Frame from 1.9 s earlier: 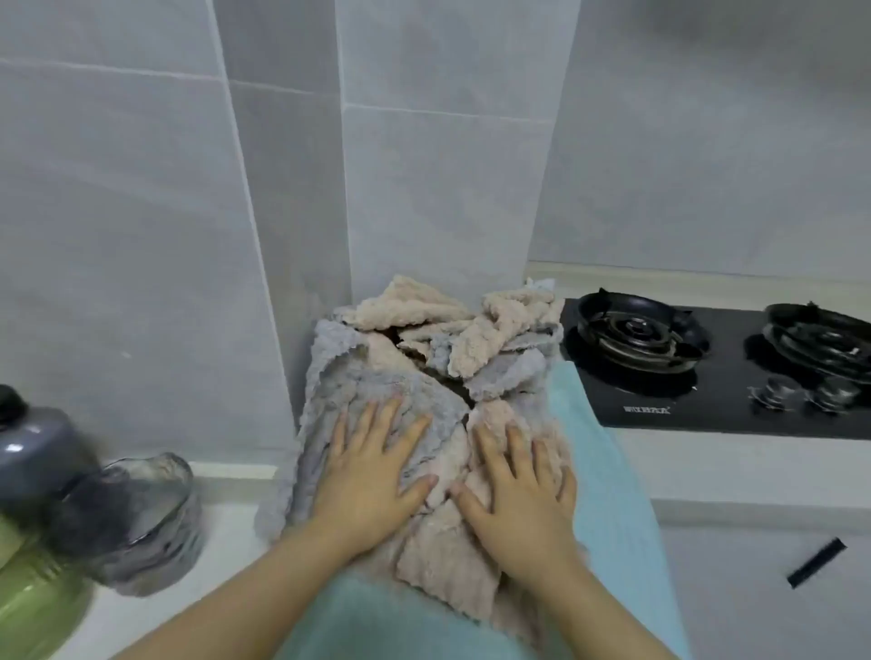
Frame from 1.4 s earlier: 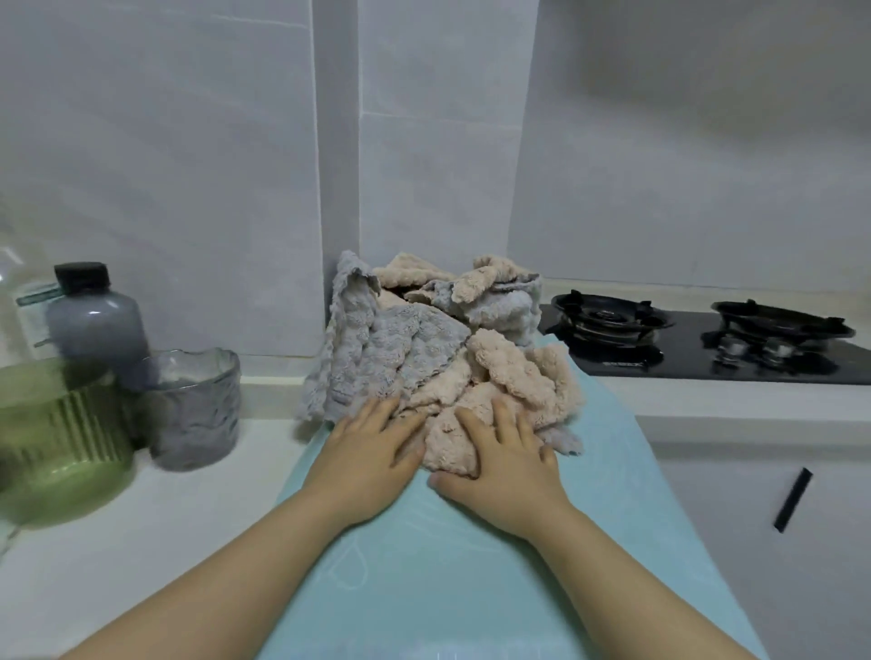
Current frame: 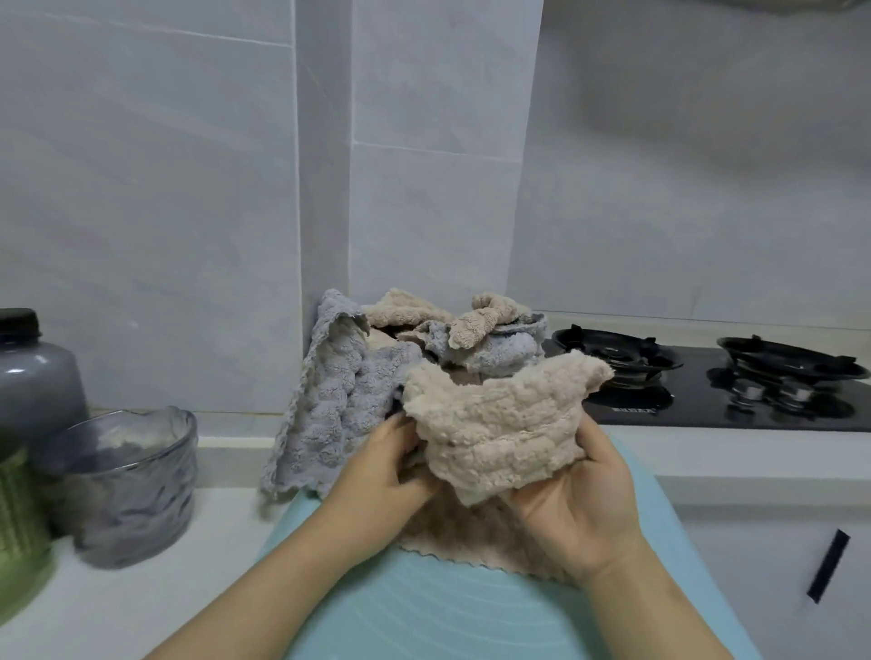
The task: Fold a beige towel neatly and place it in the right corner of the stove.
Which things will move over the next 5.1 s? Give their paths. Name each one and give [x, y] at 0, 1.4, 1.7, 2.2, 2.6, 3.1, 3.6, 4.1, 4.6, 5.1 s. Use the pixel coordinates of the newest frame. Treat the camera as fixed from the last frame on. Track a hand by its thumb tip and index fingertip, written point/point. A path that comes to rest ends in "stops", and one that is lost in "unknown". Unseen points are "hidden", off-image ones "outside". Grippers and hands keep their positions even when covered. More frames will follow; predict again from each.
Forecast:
beige textured towel: [501, 429] [437, 572] [433, 571] [456, 517] [456, 507] [435, 508] [451, 525] [451, 513] [458, 520] [449, 645]
left hand: [458, 464]/[463, 421] [460, 483]/[444, 440] [446, 474]/[459, 403] [371, 409]/[347, 357] [339, 409]/[375, 358] [405, 456]/[408, 431] outside/[412, 634] [342, 582]/[392, 557] [315, 588]/[346, 626] [319, 620]/[298, 599]
right hand: [575, 402]/[538, 394] [462, 455]/[451, 450] [455, 444]/[451, 436] [570, 418]/[575, 404] [576, 419]/[552, 386] [517, 464]/[511, 444] [525, 659]/[512, 596] [581, 644]/[572, 646] [582, 620]/[568, 630] outside

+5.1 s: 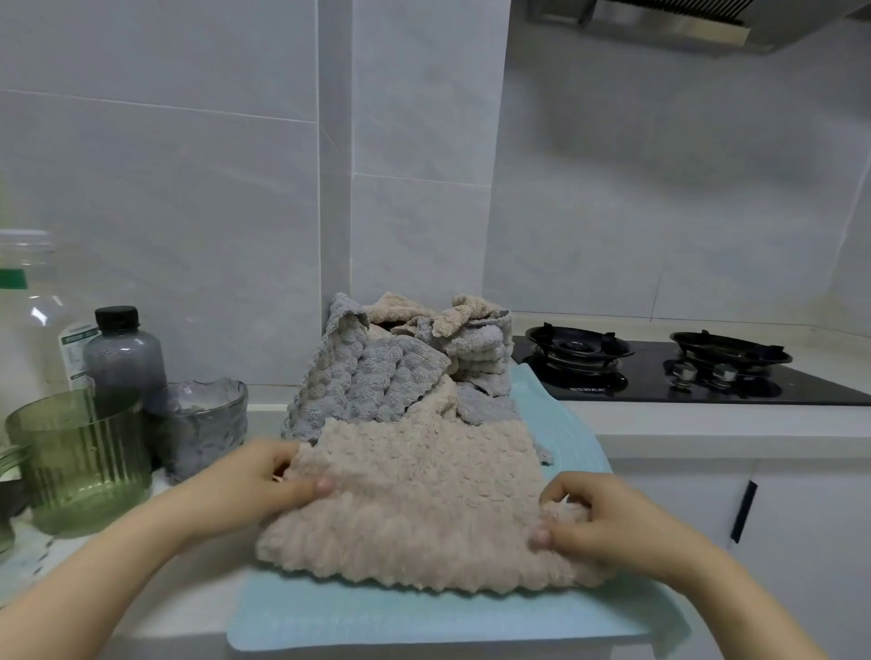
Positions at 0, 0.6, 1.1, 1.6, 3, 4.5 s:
beige textured towel: [429, 510] [426, 468] [424, 477] [429, 466] [452, 441] [394, 439]
left hand: [347, 491]/[330, 492] [336, 410]/[324, 418] [350, 428]/[326, 435] [347, 403]/[340, 416] [454, 430]/[445, 374] [336, 408]/[368, 398]
right hand: [526, 536]/[543, 525] [515, 420]/[519, 425] [507, 437]/[513, 442] [526, 415]/[541, 437] [534, 435]/[543, 410] [435, 400]/[444, 392]

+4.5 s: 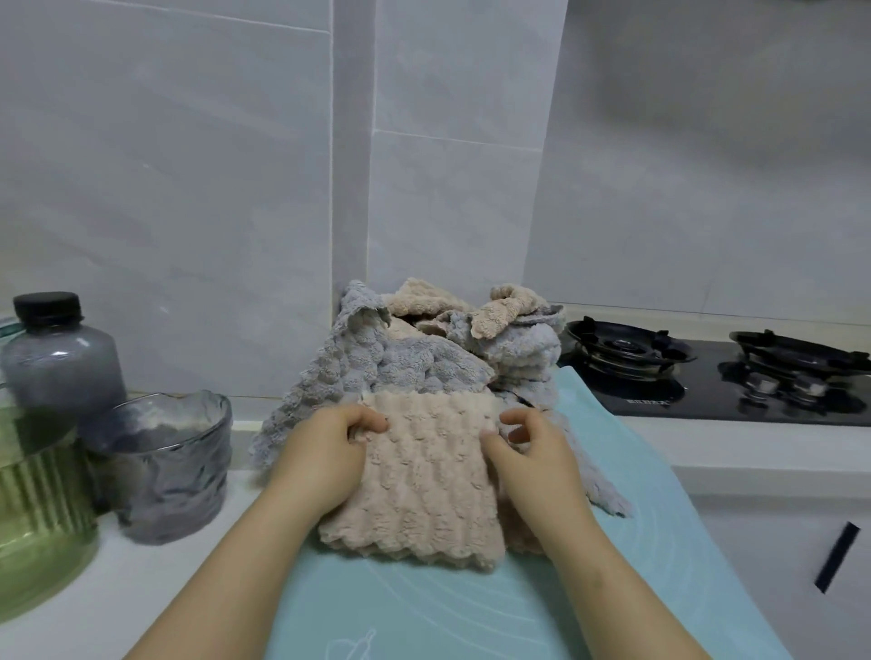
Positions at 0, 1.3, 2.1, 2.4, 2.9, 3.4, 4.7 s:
beige textured towel: [425, 476] [453, 460] [723, 312] outside outside outside outside
left hand: [349, 431]/[390, 419] [426, 458]/[434, 414] [660, 388]/[644, 332] outside outside outside outside
right hand: [479, 425]/[490, 414] [486, 429]/[497, 397] [728, 389]/[720, 350] outside outside outside outside

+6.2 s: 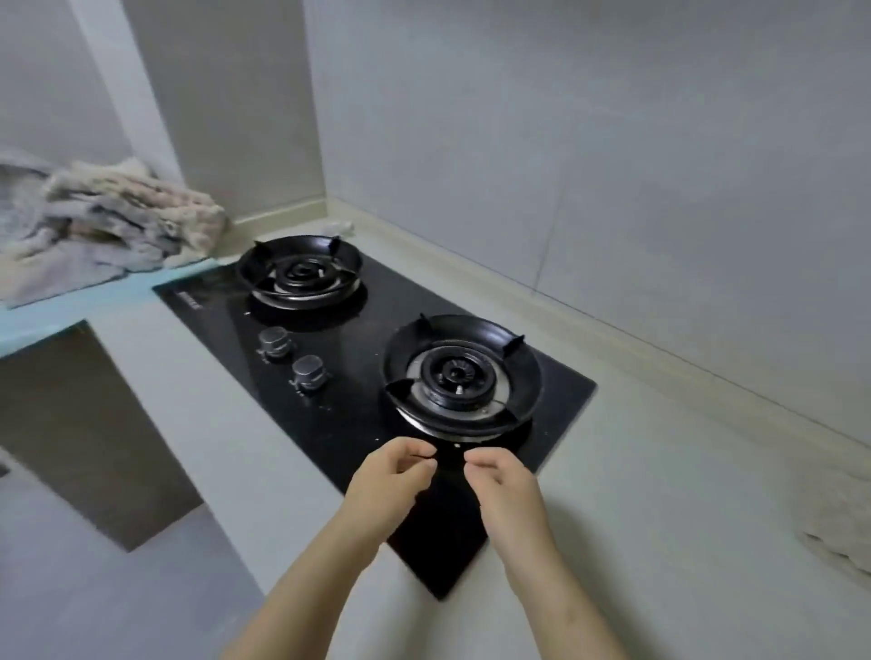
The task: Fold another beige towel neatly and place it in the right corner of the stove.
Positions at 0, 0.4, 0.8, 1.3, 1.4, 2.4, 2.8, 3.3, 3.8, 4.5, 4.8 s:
beige textured towel: outside outside outside outside outside [8, 286] [0, 278] [9, 269] outside [44, 268] outside
gray textured towel: [19, 197] [19, 197] [19, 197] [19, 197] [19, 197] [19, 197] [19, 197] [19, 197] outside outside outside
left hand: [432, 462]/[439, 452] outside/[8, 469] outside outside outside outside outside/[1, 266] outside outside [3, 197]/[23, 191] [15, 245]/[38, 241]
right hand: [466, 467]/[458, 455] [64, 469]/[43, 468] outside outside outside outside outside outside outside outside/[19, 247] outside

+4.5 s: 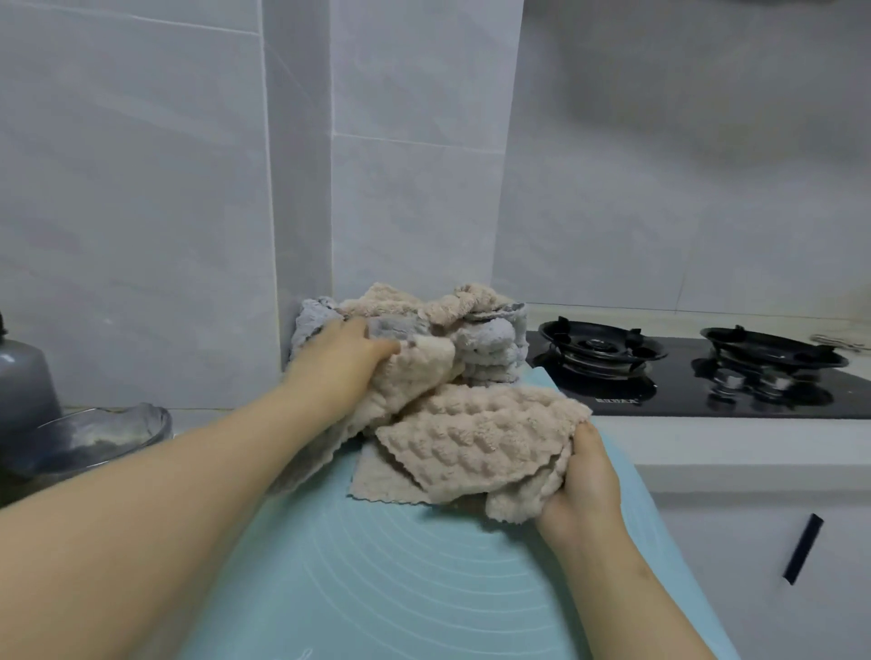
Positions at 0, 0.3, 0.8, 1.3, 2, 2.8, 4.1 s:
beige textured towel: [476, 446] [523, 453] [513, 462] [424, 536] [449, 575] [449, 525] [431, 536]
gray textured towel: [333, 340] [350, 381] [321, 392] stops
left hand: [378, 356]/[394, 339] [378, 447]/[405, 421] [419, 439]/[435, 428] [359, 398]/[404, 444] [435, 431]/[441, 463] [370, 395]/[366, 385] [316, 400]/[338, 404]
right hand: [555, 413]/[529, 401] [615, 404]/[567, 367] [581, 405]/[521, 383] [544, 397]/[515, 418] [469, 450]/[468, 434] [583, 420]/[572, 394] [522, 479]/[508, 484]

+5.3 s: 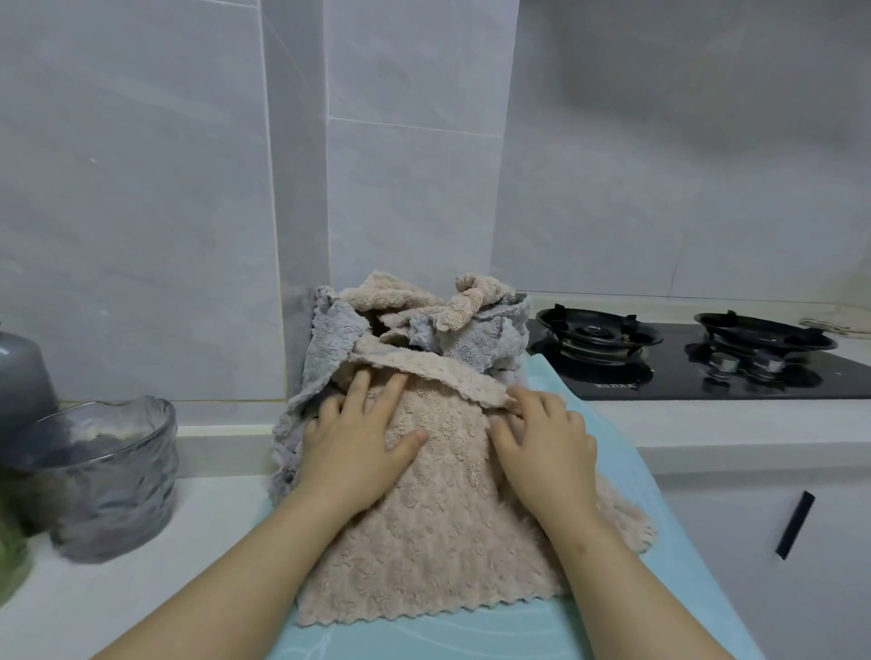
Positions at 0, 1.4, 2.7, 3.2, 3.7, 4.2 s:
beige textured towel: [449, 504] [459, 455] [471, 655] [452, 575] [441, 579] [446, 528]
left hand: [426, 425]/[402, 365] [404, 567]/[396, 569] [308, 574]/[303, 542] [326, 482]/[306, 499] [333, 487]/[324, 489] [320, 443]/[327, 431]
right hand: [500, 412]/[508, 386] [515, 555]/[513, 554] [681, 629]/[676, 610] [609, 492]/[597, 514] [568, 499]/[563, 490] [575, 427]/[570, 428]

